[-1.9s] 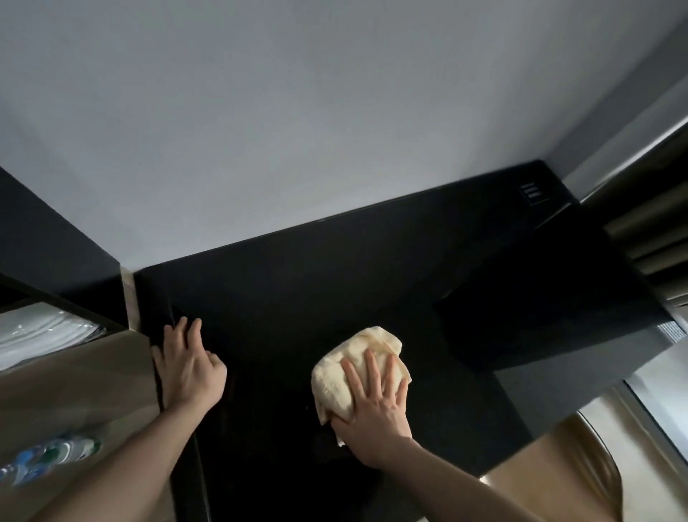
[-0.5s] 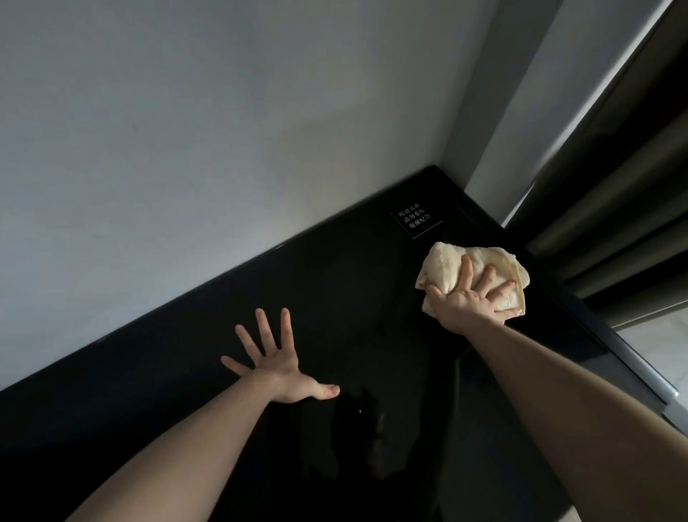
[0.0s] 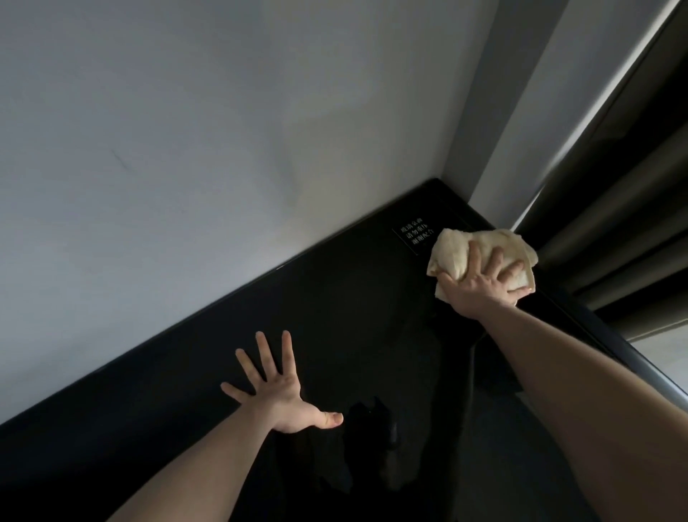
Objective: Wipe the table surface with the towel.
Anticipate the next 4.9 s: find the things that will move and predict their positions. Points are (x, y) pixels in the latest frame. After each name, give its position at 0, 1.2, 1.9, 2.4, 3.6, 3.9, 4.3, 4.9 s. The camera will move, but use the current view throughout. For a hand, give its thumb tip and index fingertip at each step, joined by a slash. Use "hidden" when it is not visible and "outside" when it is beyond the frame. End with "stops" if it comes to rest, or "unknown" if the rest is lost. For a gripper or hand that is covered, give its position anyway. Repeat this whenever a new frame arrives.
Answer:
cream towel: (483, 264) (633, 410) (622, 436) outside outside outside outside outside
left hand: (343, 420)/(280, 337) (424, 513)/(441, 393) (428, 510)/(422, 414) outside outside outside outside outside
right hand: (438, 273)/(472, 247) (570, 407)/(619, 378) (557, 438)/(607, 404) outside outside outside outside outside

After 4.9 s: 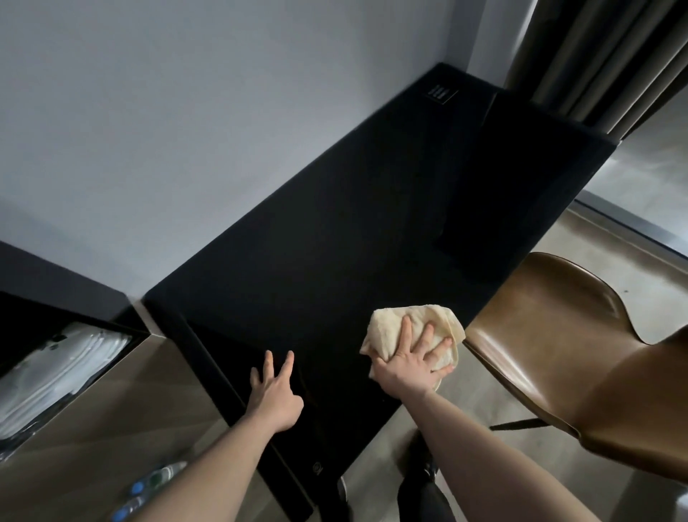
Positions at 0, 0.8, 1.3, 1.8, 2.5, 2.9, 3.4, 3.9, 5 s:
cream towel: (414, 339) (483, 249) (526, 181) (558, 123) (577, 141) (518, 107) (506, 153) (428, 234) (284, 350)
left hand: (283, 402)/(289, 349) (389, 305)/(388, 268) (440, 233)/(418, 199) (449, 215)/(432, 169) (451, 213)/(432, 165) (450, 214)/(432, 165) (451, 211)/(429, 168) (351, 292)/(345, 260) (301, 345)/(270, 321)
right hand: (372, 355)/(408, 317) (441, 256)/(475, 233) (489, 189)/(516, 171) (523, 128)/(550, 117) (542, 147)/(572, 136) (490, 115)/(511, 101) (480, 171)/(496, 148) (403, 256)/(422, 224) (431, 318)/(431, 284)

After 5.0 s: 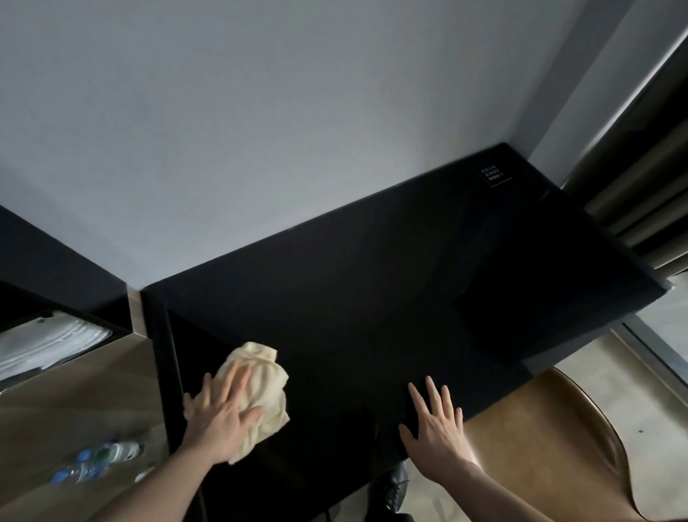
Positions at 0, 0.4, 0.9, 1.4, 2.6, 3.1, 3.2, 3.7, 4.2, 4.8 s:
cream towel: (243, 398) (219, 380) (322, 321) (443, 256) (540, 216) (498, 271) (486, 286) (448, 347) (533, 302) (576, 324)
left hand: (261, 399)/(241, 362) (243, 375)/(218, 358) (343, 330)/(329, 304) (464, 264)/(454, 236) (562, 222)/(553, 202) (518, 279)/(508, 253) (508, 294)/(497, 266) (471, 358)/(464, 322) (560, 311)/(554, 281) (593, 337)/(602, 317)
right hand: (401, 420)/(414, 379) (406, 406)/(421, 367) (475, 340)/(492, 312) (538, 292)/(553, 276) (556, 282)/(565, 268) (546, 319)/(553, 300) (531, 333)/(538, 313) (529, 401)/(538, 364) (591, 368)/(607, 344) (587, 419)/(598, 390)

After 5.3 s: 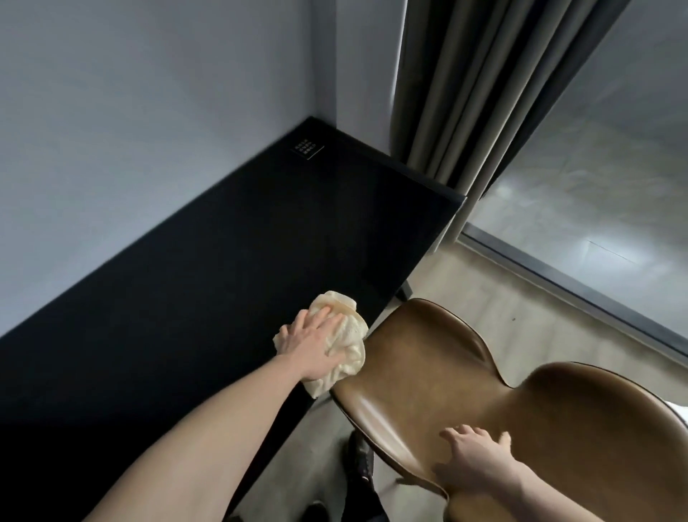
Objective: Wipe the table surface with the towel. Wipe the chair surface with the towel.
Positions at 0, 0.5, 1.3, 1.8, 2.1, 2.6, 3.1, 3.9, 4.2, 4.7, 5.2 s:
cream towel: (326, 341) (299, 375) (454, 496) (455, 446) (440, 428) (479, 435) (489, 462) (483, 408) (495, 474) (462, 412) (455, 421)
left hand: (349, 351)/(341, 312) (325, 388)/(291, 337) (474, 503)/(425, 453) (463, 437)/(429, 404) (393, 434)/(368, 418) (411, 454)/(392, 438) (432, 492)/(407, 466) (439, 474)/(410, 451) (437, 479)/(413, 458) (428, 478)/(410, 453) (424, 483)/(411, 456)
right hand: (430, 461)/(440, 429) outside/(498, 518) outside (498, 435)/(489, 424) (422, 446)/(418, 422) (467, 451)/(458, 434) (485, 480)/(471, 451) (472, 430)/(462, 396) (491, 499)/(472, 462) (452, 431)/(435, 401) (444, 444)/(429, 415)

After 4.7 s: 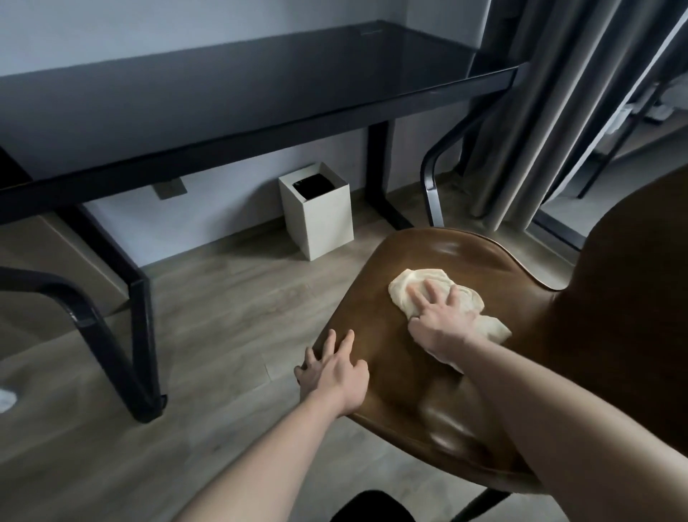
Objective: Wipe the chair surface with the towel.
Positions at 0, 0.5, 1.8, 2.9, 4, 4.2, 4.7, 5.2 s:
cream towel: (441, 305) (427, 309) (462, 365) (484, 316) (395, 287) (398, 309) (445, 351) (455, 277)
left hand: (358, 357)/(350, 329) (350, 359)/(350, 332) (342, 357)/(335, 330) (348, 356)/(337, 329) (346, 351)/(335, 324) (345, 354)/(335, 327) (345, 358)/(338, 332) (345, 348)/(335, 322)
right hand: (417, 321)/(409, 284) (400, 332)/(393, 295) (435, 388)/(431, 345) (449, 332)/(458, 297) (370, 307)/(362, 286) (374, 333)/(365, 304) (417, 370)/(414, 332) (428, 289)/(428, 259)

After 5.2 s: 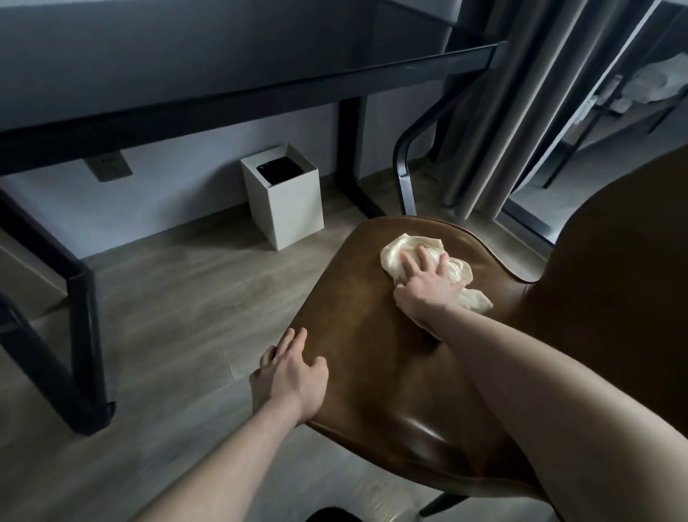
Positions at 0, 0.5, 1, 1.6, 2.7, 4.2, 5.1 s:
cream towel: (430, 272) (486, 301) (358, 253) (493, 274) (488, 326) (427, 330) (440, 385)
right hand: (401, 285)/(403, 253) (454, 311)/(479, 279) (334, 272)/(335, 248) (463, 300)/(478, 258) (453, 341)/(464, 328) (386, 331)/(394, 298) (409, 391)/(403, 351)

